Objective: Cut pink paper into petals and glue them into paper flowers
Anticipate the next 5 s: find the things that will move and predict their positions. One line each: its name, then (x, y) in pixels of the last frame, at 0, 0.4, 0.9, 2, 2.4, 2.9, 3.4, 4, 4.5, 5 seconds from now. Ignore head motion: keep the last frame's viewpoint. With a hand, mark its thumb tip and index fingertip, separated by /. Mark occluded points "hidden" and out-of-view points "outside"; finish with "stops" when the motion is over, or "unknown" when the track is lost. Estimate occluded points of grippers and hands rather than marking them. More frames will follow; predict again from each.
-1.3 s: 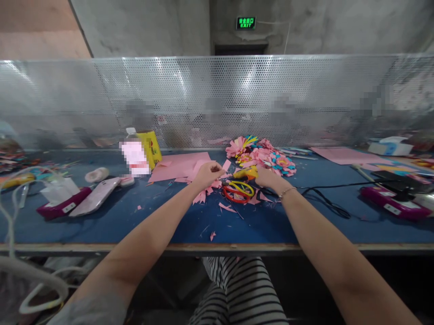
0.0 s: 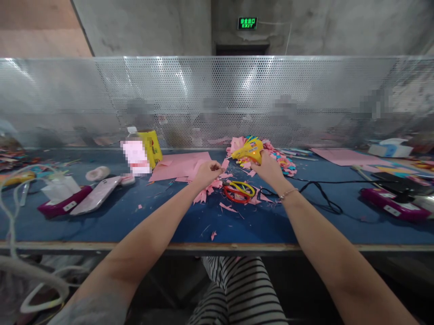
yellow hot glue gun: (250, 149) (250, 149) (250, 150) (244, 175) stops
small pink paper strip: (225, 165) (225, 164) (224, 164) (227, 166) (234, 174) (235, 174) (232, 169) (230, 163) stops
left hand: (225, 170)/(221, 173) (225, 170)/(221, 172) (224, 168)/(220, 172) (226, 172)/(222, 173) (230, 180)/(228, 181) (231, 181)/(229, 182) (229, 176)/(227, 178) (231, 170)/(225, 171) (232, 170)/(226, 172) (232, 173)/(229, 173)
right hand: (252, 162)/(256, 156) (253, 163)/(257, 156) (254, 163)/(257, 156) (250, 166)/(250, 168) (239, 166)/(239, 167) (242, 165)/(242, 168) (251, 170)/(246, 169) (233, 172)/(235, 171) (231, 170)/(233, 171) (231, 167)/(234, 167)

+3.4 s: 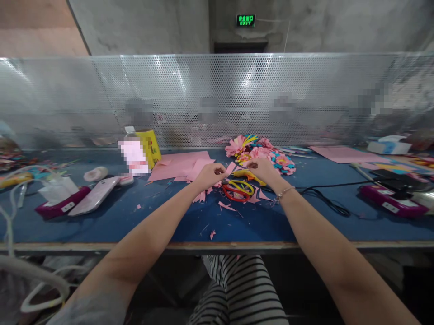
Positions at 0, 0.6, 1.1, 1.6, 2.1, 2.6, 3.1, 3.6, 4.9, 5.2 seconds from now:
small pink paper strip: (231, 168) (228, 162) (229, 161) (230, 161) (233, 161) (241, 159) (241, 159) (243, 156) hidden hidden
pink paper flower: (206, 190) (206, 190) (206, 190) (206, 190) (206, 190) (202, 186) (209, 179) (218, 175) (225, 164) (225, 163)
left hand: (227, 175)/(225, 177) (229, 169)/(224, 170) (230, 169)/(225, 171) (231, 172)/(227, 172) (232, 171)/(226, 171) (213, 180)/(209, 182) (215, 169)/(215, 164) (215, 172)/(218, 164) (221, 163)/(217, 158) (222, 164)/(216, 160)
right hand: (250, 169)/(245, 168) (232, 171)/(234, 170) (229, 169)/(232, 170) (229, 166)/(233, 166) (230, 165)/(235, 169) (237, 160)/(242, 164) (238, 162)/(243, 164) (241, 160)/(244, 160) (239, 163)/(240, 162) (236, 165)/(240, 166)

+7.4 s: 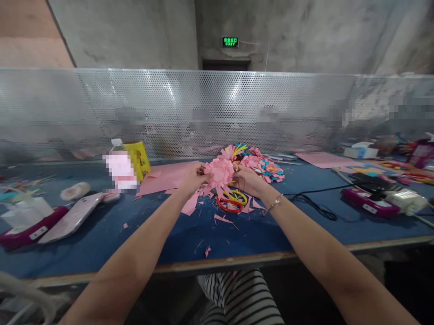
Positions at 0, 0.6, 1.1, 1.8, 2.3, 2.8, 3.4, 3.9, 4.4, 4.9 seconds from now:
right hand: (233, 177)/(236, 171) (226, 178)/(238, 171) (228, 177)/(237, 171) (225, 187)/(219, 182) (224, 185)/(218, 174) (228, 180)/(228, 165) (227, 177)/(229, 167) (230, 179)/(229, 169) (228, 171)/(231, 175) (230, 171)/(233, 173)

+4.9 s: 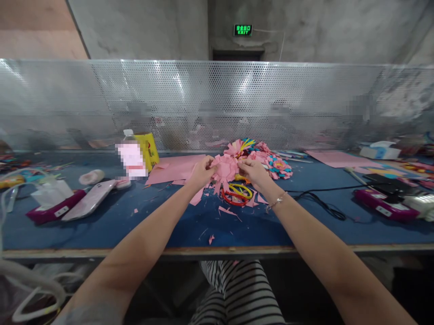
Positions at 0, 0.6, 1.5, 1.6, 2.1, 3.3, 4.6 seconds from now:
yellow hot glue gun: (240, 178) (240, 178) (240, 178) (240, 178) (240, 178) (246, 176) (251, 163)
pink paper flower: (225, 170) (225, 170) (223, 170) (220, 168) (208, 167) (204, 162) (214, 182)
left hand: (219, 165)/(216, 166) (219, 165)/(215, 166) (218, 165)/(214, 165) (215, 163)/(211, 164) (204, 160)/(202, 164) (197, 157)/(196, 162) (209, 173)/(207, 179)
right hand: (236, 164)/(239, 166) (240, 168)/(238, 162) (237, 167)/(235, 163) (237, 168)/(234, 164) (230, 194)/(226, 187) (254, 184)/(255, 180) (259, 161)/(258, 167)

